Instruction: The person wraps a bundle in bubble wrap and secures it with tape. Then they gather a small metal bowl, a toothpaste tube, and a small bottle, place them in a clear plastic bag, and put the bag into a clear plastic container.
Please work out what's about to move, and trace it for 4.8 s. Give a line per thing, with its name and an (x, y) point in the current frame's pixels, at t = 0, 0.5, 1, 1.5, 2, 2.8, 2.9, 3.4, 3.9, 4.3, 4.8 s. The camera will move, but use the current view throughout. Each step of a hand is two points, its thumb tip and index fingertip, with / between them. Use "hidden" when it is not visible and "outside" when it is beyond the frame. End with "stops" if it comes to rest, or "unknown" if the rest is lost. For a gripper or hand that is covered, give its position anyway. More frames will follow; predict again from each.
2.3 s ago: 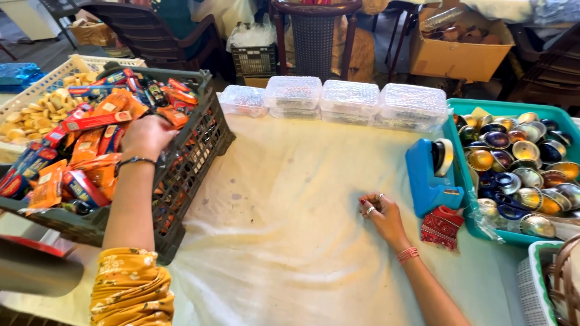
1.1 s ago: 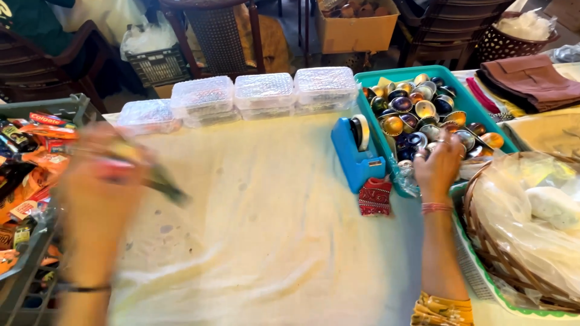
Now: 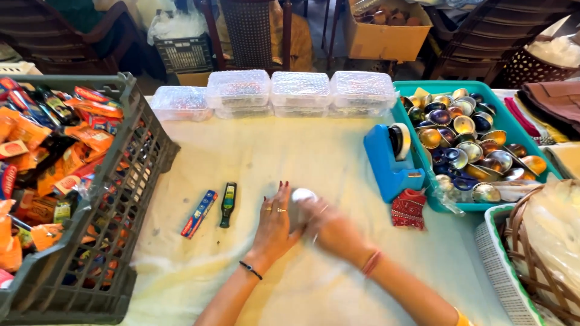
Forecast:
red patterned cloth: (408, 209) (408, 198) (287, 217) (296, 205) (295, 204) (290, 215) (298, 199) (299, 213) (295, 198) (294, 203) (300, 203)
small metal bowl: (304, 197) (299, 215) (297, 215) (296, 216) (294, 217) (296, 215) (296, 215) (295, 213) (294, 210) (284, 198) hidden
left hand: (306, 228)/(285, 186) (304, 227)/(296, 200) (298, 225)/(280, 186) (294, 223)/(280, 184) (298, 227)/(282, 187) (300, 223)/(284, 184) (301, 222)/(278, 183) (296, 220)/(280, 187) (297, 219)/(266, 180) (296, 215)/(259, 181) (301, 227)/(280, 188)
right hand: (319, 217)/(312, 195) (388, 209)/(399, 210) (306, 235)/(299, 217) (310, 230)/(302, 208) (305, 229)/(298, 208) (310, 234)/(295, 218) (312, 226)/(302, 208) (312, 236)/(296, 218) (302, 231)/(300, 205) (296, 239)/(297, 205) (295, 242)/(294, 209)

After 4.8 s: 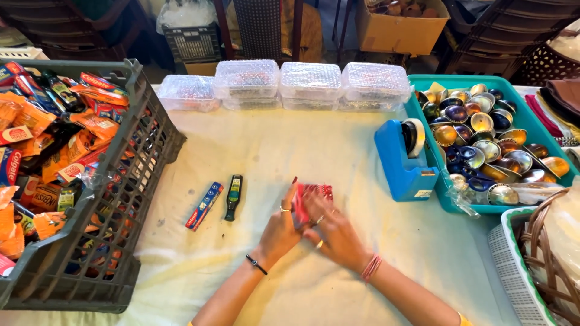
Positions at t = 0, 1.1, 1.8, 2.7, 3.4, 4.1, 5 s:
red patterned cloth: (312, 197) (331, 218) (324, 199) (312, 206) (313, 199) (335, 223) (324, 222)
small metal bowl: hidden (323, 225) (296, 198) (311, 218) hidden hidden (205, 174)
left hand: (309, 221)/(290, 180) (331, 236)/(317, 190) (288, 196)/(292, 186) (305, 211)/(315, 207) (309, 212)/(309, 197) (323, 233)/(334, 222) (215, 194)/(185, 172)
right hand: (303, 237)/(303, 203) (327, 207)/(323, 206) (334, 208)/(328, 197) (318, 218)/(310, 200) (324, 220)/(320, 206) (336, 203)/(323, 201) (330, 200)/(325, 206)

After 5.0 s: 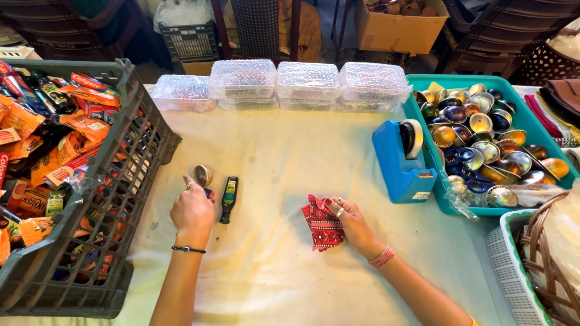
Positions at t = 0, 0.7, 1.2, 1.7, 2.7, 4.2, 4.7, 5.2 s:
red patterned cloth: (323, 224) (312, 213) (317, 211) (323, 202) (320, 199) (340, 190) (314, 201) (318, 194)
small blue and red toothpaste box: (208, 194) (306, 226) (319, 209) (301, 219) (297, 211) (308, 207) (292, 222) (297, 219)
left hand: (213, 196)/(182, 174) (307, 224)/(297, 194) (306, 224)/(298, 190) (304, 226)/(300, 191) (299, 222)/(303, 207) (301, 224)/(303, 214) (302, 222)/(296, 199) (303, 225)/(295, 195)
right hand: (329, 202)/(324, 208) (338, 213)/(325, 204) (320, 231)/(308, 219) (328, 231)/(309, 214) (324, 227)/(309, 211) (336, 211)/(329, 195) (331, 235)/(310, 213) (332, 227)/(310, 213)

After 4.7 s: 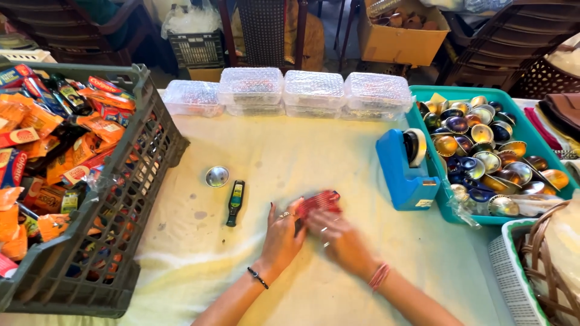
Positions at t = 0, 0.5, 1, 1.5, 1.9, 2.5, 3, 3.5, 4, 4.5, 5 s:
red patterned cloth: (320, 204) (325, 197) (343, 197) (326, 199) (330, 205) (335, 205) (342, 201) (340, 206) (340, 207) (327, 216) (331, 211)
small blue and red toothpaste box: (301, 222) (305, 220) (312, 214) (306, 219) (309, 215) (307, 222) (276, 176) (184, 177) (184, 185) stops
small dark bottle with green label: (236, 202) (236, 202) (236, 202) (236, 202) (236, 202) (236, 202) (236, 202) (236, 202) (243, 196) (306, 228) (312, 220)
left hand: (308, 224)/(302, 201) (309, 227)/(301, 198) (307, 226)/(301, 201) (306, 225)/(307, 209) (306, 228)/(313, 214) (301, 228)/(305, 207) (267, 193)/(262, 184) (188, 188)/(173, 175) (253, 213)/(234, 208) (313, 228)/(312, 231) (313, 229)/(307, 218)
right hand: (337, 237)/(316, 215) (338, 230)/(316, 215) (345, 223)/(328, 203) (333, 229)/(318, 215) (334, 225)/(323, 214) (333, 225)/(324, 212) (350, 210)/(345, 201) (346, 216)/(341, 207) (346, 215)/(341, 206) (329, 233)/(317, 217) (334, 226)/(324, 212)

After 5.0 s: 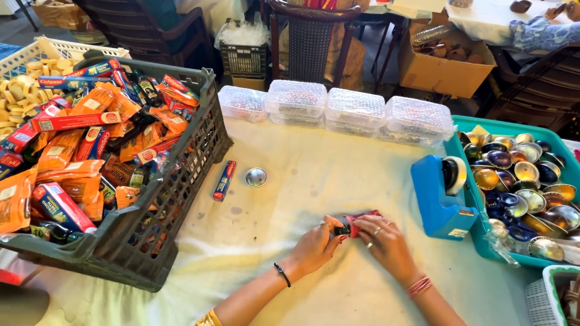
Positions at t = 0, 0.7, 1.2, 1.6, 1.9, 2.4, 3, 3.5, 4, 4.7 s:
red patterned cloth: (361, 222) (360, 223) (353, 224) (344, 231) (345, 253) (375, 215) (353, 223) (358, 210) (346, 224) (360, 225)
small dark bottle with green label: (341, 229) (339, 232) (339, 225) (334, 225) (325, 225) (329, 224) (337, 235) (336, 239) (327, 244) (343, 234)
left hand: (340, 238)/(336, 226) (339, 237)/(337, 225) (334, 230)/(333, 220) (328, 221)/(330, 215) (313, 211)/(313, 200) (330, 224)/(338, 223) (343, 242)/(343, 238) (345, 255)/(345, 228) (341, 252)/(344, 229) (346, 248)/(350, 229)
right hand: (363, 237)/(354, 222) (360, 237)/(354, 221) (354, 235)/(350, 220) (348, 237)/(341, 223) (347, 243)/(335, 237) (381, 222)/(375, 212) (359, 227)/(351, 216) (359, 239)/(345, 219) (353, 246)/(335, 232) (372, 231)/(357, 212)

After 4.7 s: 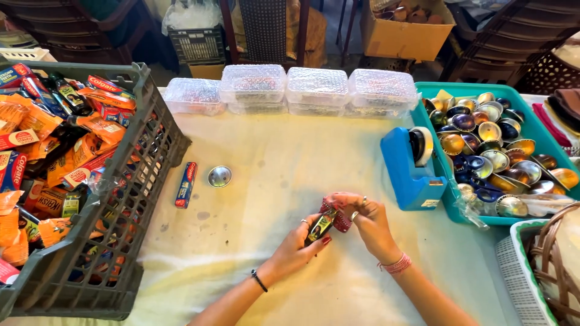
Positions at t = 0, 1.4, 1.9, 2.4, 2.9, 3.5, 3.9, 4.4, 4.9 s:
red patterned cloth: (338, 214) (325, 207) (312, 222) (332, 215) (330, 206) (340, 211) (325, 235) (330, 232) (422, 191)
small dark bottle with green label: (321, 226) (335, 228) (306, 204) (305, 209) (308, 218) (324, 214) (313, 207) (318, 209) (233, 189)
left hand: (326, 240)/(328, 220) (329, 239)/(328, 224) (309, 216)/(308, 209) (309, 216)/(305, 204) (315, 220)/(321, 209) (312, 218)/(311, 208) (314, 219)/(314, 201) (323, 227)/(319, 199) (245, 196)/(219, 176)
right hand: (351, 219)/(334, 201) (344, 207)/(335, 199) (328, 223)/(327, 215) (338, 214)/(337, 207) (344, 231)/(329, 218) (348, 209)/(344, 205) (330, 225)/(326, 220) (338, 219)/(335, 219) (421, 188)/(430, 178)

